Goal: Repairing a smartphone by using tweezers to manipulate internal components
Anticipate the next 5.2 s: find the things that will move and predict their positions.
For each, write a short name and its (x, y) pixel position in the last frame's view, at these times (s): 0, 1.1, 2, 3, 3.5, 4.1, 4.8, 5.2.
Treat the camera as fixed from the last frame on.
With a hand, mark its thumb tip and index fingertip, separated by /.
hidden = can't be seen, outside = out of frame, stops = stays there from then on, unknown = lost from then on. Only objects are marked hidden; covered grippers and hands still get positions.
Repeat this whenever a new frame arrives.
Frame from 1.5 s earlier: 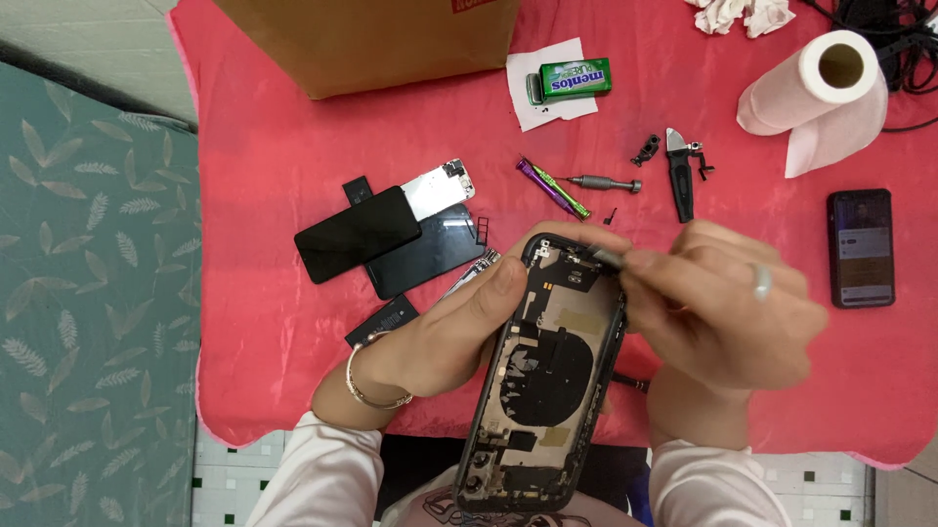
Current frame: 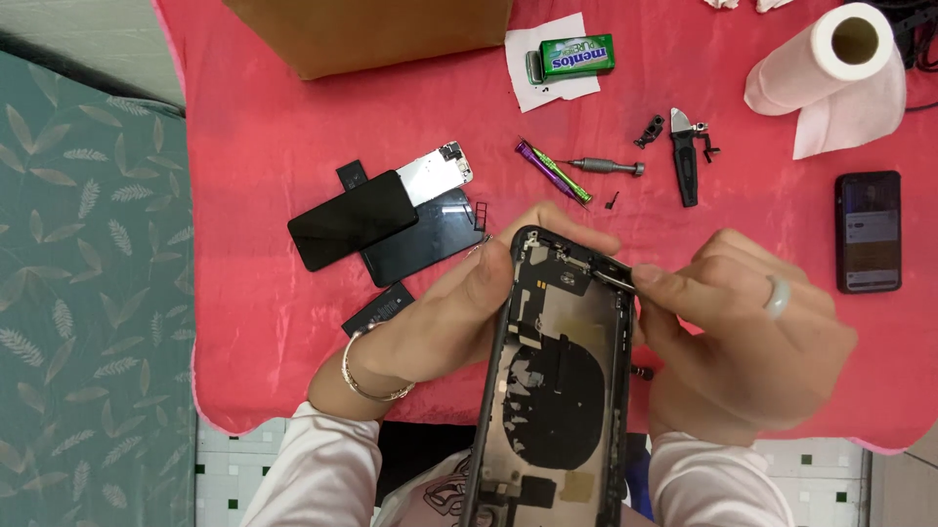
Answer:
open black phone housing with round charging coil: (554, 392) (563, 397) (559, 394) (550, 326) (615, 267) (425, 211) (407, 213) (424, 212)
metal tweezers: (621, 285) (606, 279) (679, 295) (671, 235) (784, 164) (624, 175) (661, 273) (672, 261)
left hand: (500, 251)/(612, 251) (521, 272)/(618, 256) (525, 285)/(630, 248) (548, 247)/(610, 205) (458, 287)/(619, 154) (494, 311)/(475, 101) (403, 327)/(476, 103) (445, 333)/(476, 109)
right hand: (657, 269)/(638, 284) (667, 284)/(620, 268) (688, 283)/(675, 260) (608, 238)/(653, 260) (736, 166)/(718, 205) (648, 213)/(623, 212) (641, 243)/(643, 253) (652, 234)/(669, 244)

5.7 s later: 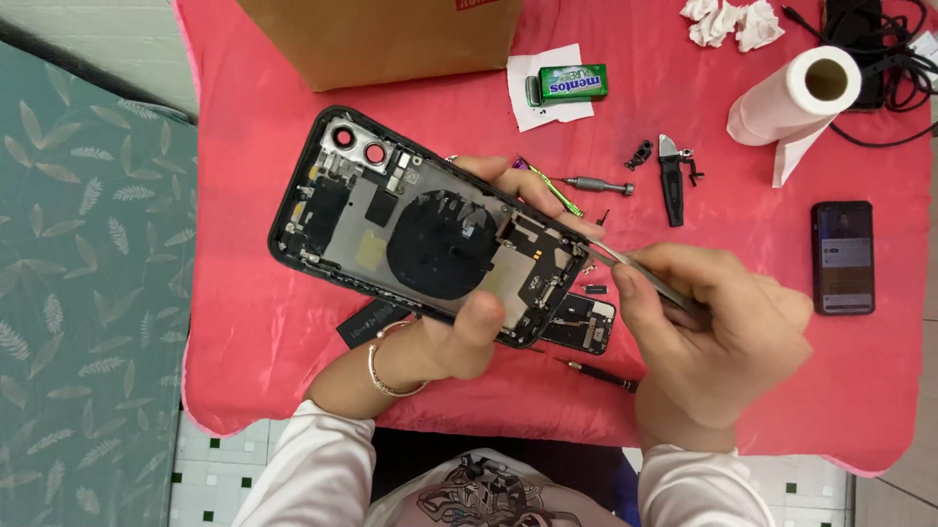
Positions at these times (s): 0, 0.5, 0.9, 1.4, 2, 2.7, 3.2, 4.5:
open black phone housing with round charging coil: (429, 231) (441, 235) (443, 237) (440, 240) (421, 243) (404, 249) (408, 269) (412, 292)
metal tweezers: (651, 283) (641, 283) (635, 283) (628, 283) (620, 275) (633, 268) (630, 283) (601, 281)
left hand: (494, 301)/(510, 171) (508, 303)/(519, 191) (519, 299)/(522, 191) (518, 308)/(523, 200) (490, 312)/(505, 199) (472, 328)/(486, 200) (494, 354)/(488, 210) (498, 359)/(498, 222)
right hand: (627, 253)/(642, 267) (615, 256)/(635, 269) (603, 261)/(629, 271) (596, 264)/(621, 266) (594, 257)/(619, 260) (611, 253)/(627, 249) (599, 259)/(621, 265) (579, 270)/(604, 264)

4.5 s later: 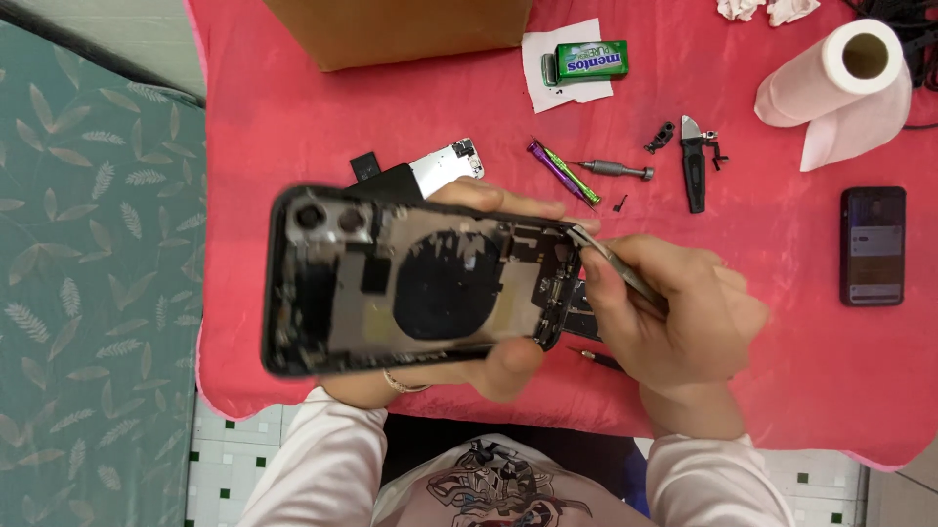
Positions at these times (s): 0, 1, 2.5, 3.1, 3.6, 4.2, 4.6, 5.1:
open black phone housing with round charging coil: (425, 281) (422, 280) (426, 288) (437, 316) (464, 336) (453, 336) stops
metal tweezers: (621, 269) (614, 265) (626, 265) (595, 249) (596, 251) (595, 256) (602, 266) (638, 260)
left hand: (515, 353)/(516, 207) (535, 344)/(500, 205) (563, 306)/(496, 166) (593, 361)/(496, 214) (618, 370)/(528, 236) (608, 371)/(524, 233) (597, 382)/(515, 236) (598, 379)/(520, 238)
right hand: (599, 258)/(625, 251) (595, 262)/(608, 252) (591, 246)/(612, 207) (589, 248)/(613, 227) (598, 247)/(614, 236) (601, 254)/(608, 246) (608, 259)/(615, 250) (636, 253)/(651, 243)

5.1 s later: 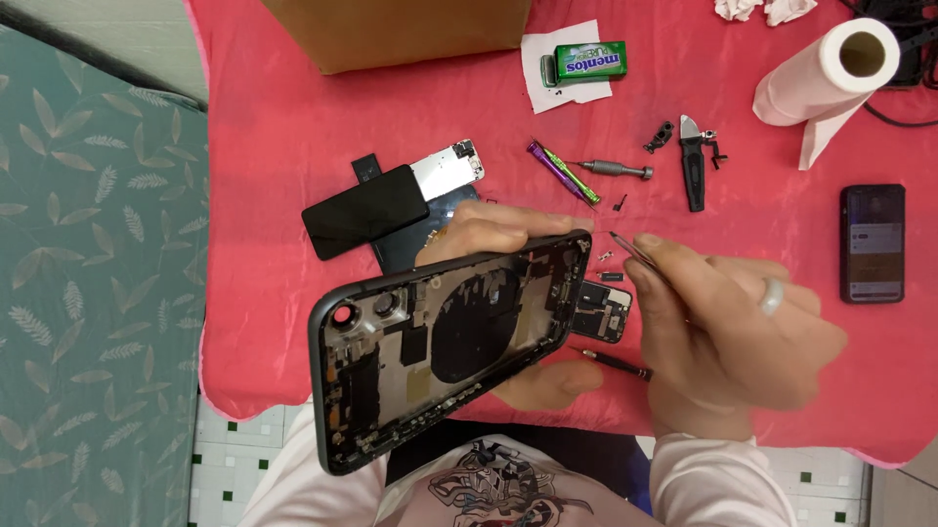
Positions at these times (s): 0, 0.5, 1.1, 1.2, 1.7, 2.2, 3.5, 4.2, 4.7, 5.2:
open black phone housing with round charging coil: (454, 337) (344, 263) (455, 138) (478, 137) (518, 123) (542, 150) (719, 93) (550, 226) (528, 264) (532, 270)
metal tweezers: (642, 259) (689, 178) (631, 175) (621, 182) (581, 153) (595, 165) hidden (695, 204) (696, 255) (708, 269)
left hand: (604, 378)/(526, 238) (448, 233)/(491, 241) (530, 171)/(542, 109) (542, 171)/(548, 109) (571, 189)/(568, 139) (554, 173)/(560, 155) (548, 81)/(558, 77) (512, 305)/(494, 95) (483, 363)/(474, 142) (517, 352)/(503, 141)
right hand: (640, 252)/(655, 242) (666, 157)/(680, 154) (652, 180)/(619, 170) (642, 186)/(605, 175) (598, 149)/(564, 153) (586, 160)/(575, 168) (801, 80)/(744, 104) (695, 199)/(701, 157) (693, 244)/(713, 247) (704, 244)/(728, 253)

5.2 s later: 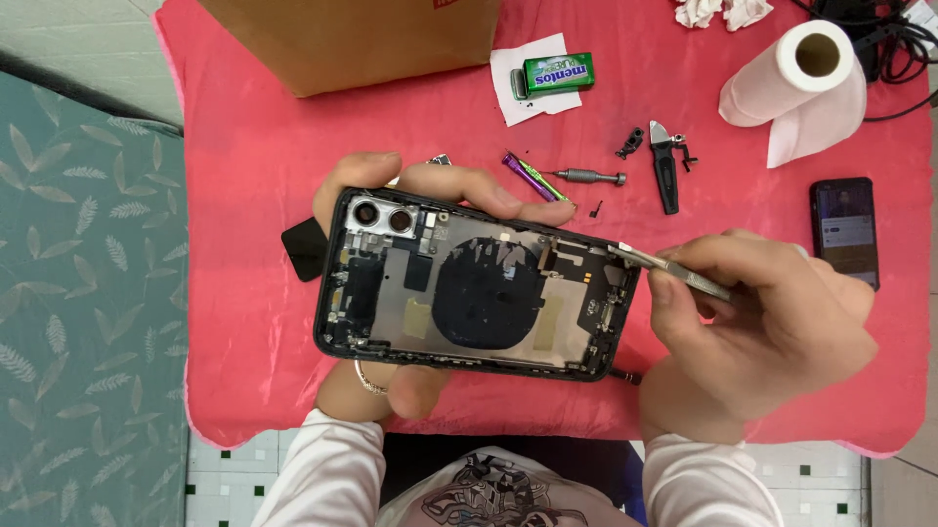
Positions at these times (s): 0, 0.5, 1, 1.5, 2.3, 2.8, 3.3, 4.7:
open black phone housing with round charging coil: (476, 284) (475, 291) (481, 305) (484, 300) (521, 311) (534, 313) (533, 311) (553, 324)
metal tweezers: (671, 271) (675, 287) (667, 300) (655, 287) (638, 287) (629, 286) (645, 280) (601, 275)
left hand: (464, 366)/(444, 160) (467, 376)/(438, 180) (462, 385)/(431, 205) (440, 396)/(408, 207) (491, 435)/(465, 219) (532, 421)/(499, 215) (515, 417)/(502, 203) (590, 440)/(534, 278)
right hand: (665, 246)/(689, 254) (670, 266)/(681, 270) (658, 283)/(653, 280) (645, 267)/(646, 275) (617, 271)/(624, 265) (610, 276)/(624, 274) (637, 277)/(659, 264) (626, 275)/(643, 288)

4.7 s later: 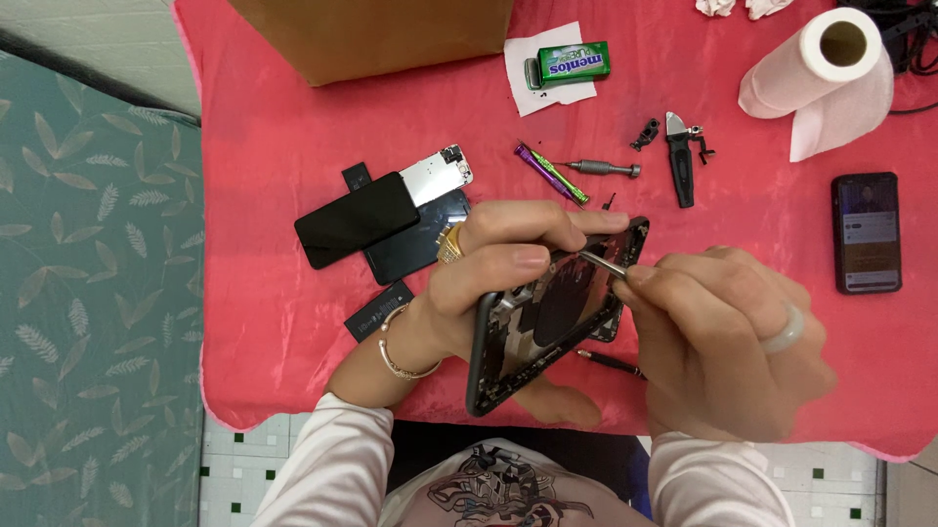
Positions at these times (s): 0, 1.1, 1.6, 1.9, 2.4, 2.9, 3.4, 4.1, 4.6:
open black phone housing with round charging coil: (554, 310) (533, 246) (551, 258) (528, 230) (518, 183) (707, 97) (666, 107) (563, 113) (445, 157)
metal tweezers: (607, 265) (616, 246) (601, 228) (639, 185) (611, 157) (817, 62) (778, 88) (652, 89) (512, 126)
left hand: (590, 429)/(534, 262) (552, 252)/(555, 205) (555, 229)/(571, 225) (513, 195)/(536, 193) (462, 137)/(480, 135) (508, 77)/(513, 75) (538, 102)/(530, 102) (519, 117)/(532, 79) (363, 117)/(448, 95)
right hand: (632, 265)/(649, 278) (653, 241)/(636, 226) (628, 213)/(614, 207) (680, 177)/(649, 179) (572, 170)/(586, 150) (770, 65)/(782, 76) (732, 74)/(743, 89) (607, 89)/(628, 92) (484, 121)/(487, 128)

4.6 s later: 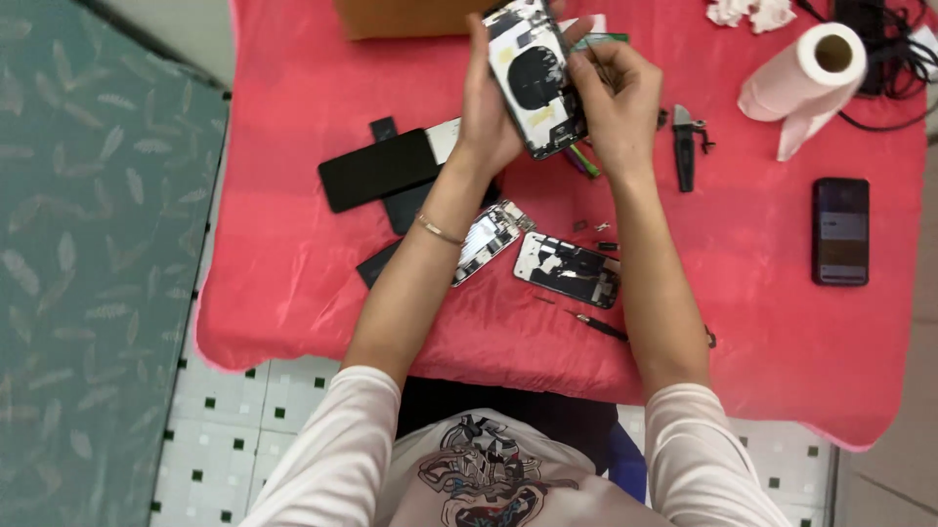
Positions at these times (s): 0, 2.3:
open black phone housing with round charging coil: (533, 79) (522, 105)
metal tweezers: (598, 66) (362, 483)
left hand: (475, 17)/(563, 9) (578, 15)/(559, 31)
right hand: (574, 56)/(575, 64) (387, 439)/(363, 414)

